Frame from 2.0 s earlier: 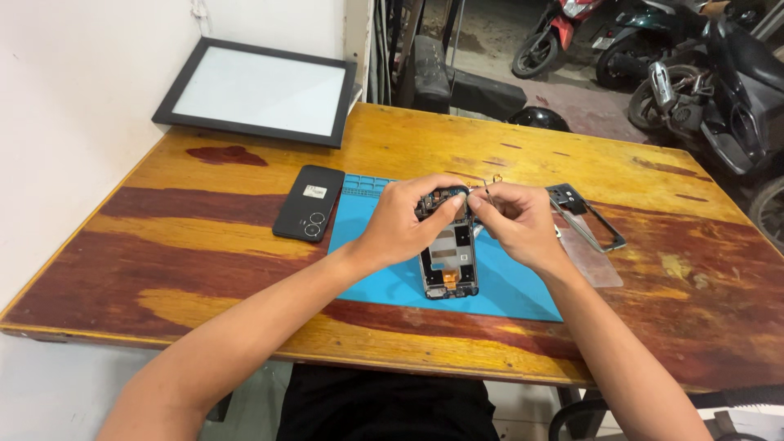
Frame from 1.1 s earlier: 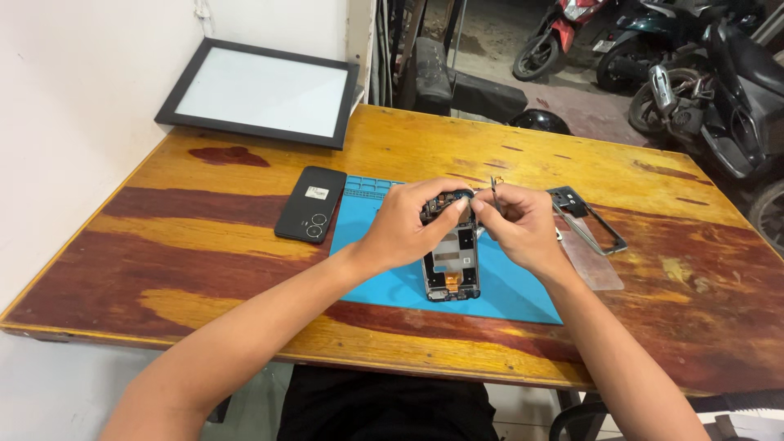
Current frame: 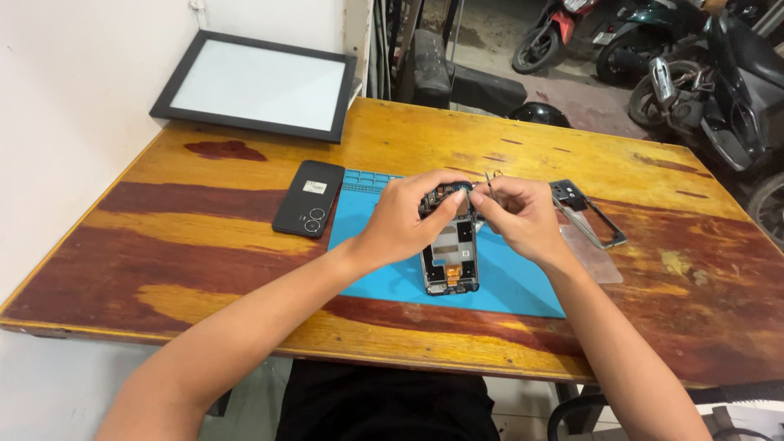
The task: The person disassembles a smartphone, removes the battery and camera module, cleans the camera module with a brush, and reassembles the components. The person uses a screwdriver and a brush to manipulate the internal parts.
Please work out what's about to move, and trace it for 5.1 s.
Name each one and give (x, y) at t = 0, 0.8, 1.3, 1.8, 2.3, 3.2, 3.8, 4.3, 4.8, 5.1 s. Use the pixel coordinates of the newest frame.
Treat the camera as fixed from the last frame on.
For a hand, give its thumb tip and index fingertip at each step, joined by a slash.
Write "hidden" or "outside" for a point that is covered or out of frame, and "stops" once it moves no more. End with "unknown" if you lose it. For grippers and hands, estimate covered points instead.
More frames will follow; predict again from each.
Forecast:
metal tweezers: (491, 190) (491, 194) (491, 192) (492, 189) (491, 189) (492, 188) (492, 188) (506, 184) (499, 189) (500, 189)

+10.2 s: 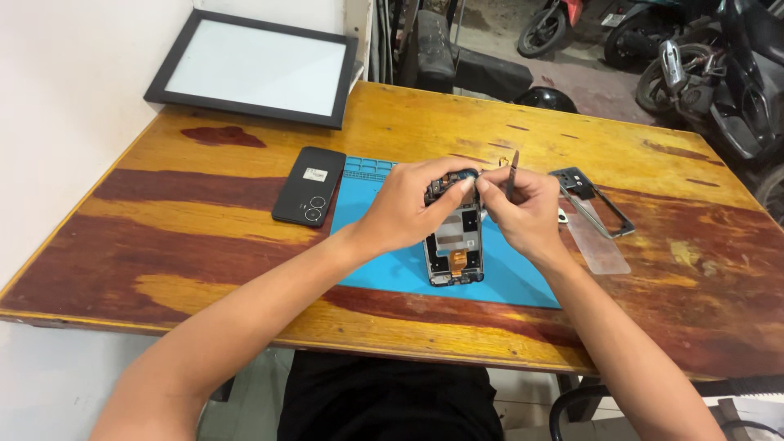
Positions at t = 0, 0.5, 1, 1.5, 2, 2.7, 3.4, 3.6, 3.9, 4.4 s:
left hand: (470, 184)/(479, 163) (464, 184)/(475, 164) (469, 184)/(474, 171) (465, 183)/(469, 173) stops

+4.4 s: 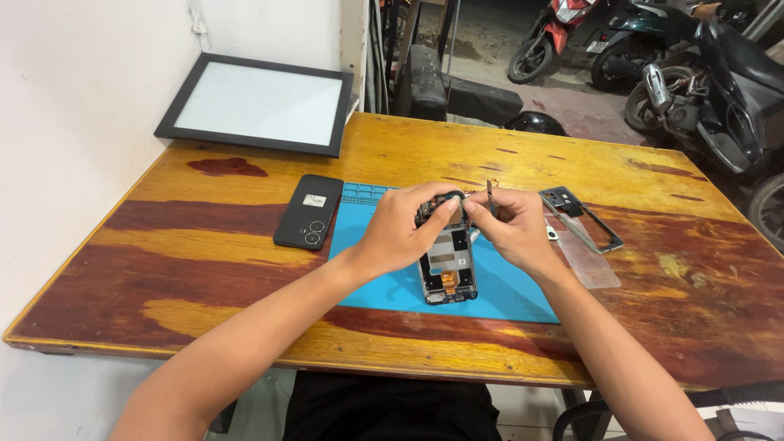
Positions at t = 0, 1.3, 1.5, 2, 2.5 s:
metal tweezers: (491, 200) (491, 200) (489, 200) (489, 200) (474, 213)
left hand: (455, 204)/(461, 195) (458, 204)/(462, 193) (456, 205)/(463, 192) (459, 207)/(462, 195) (442, 208)/(445, 191)
right hand: (468, 206)/(461, 205) (470, 208)/(462, 206) (470, 209)/(462, 208) (470, 208)/(463, 208) (451, 217)/(446, 210)

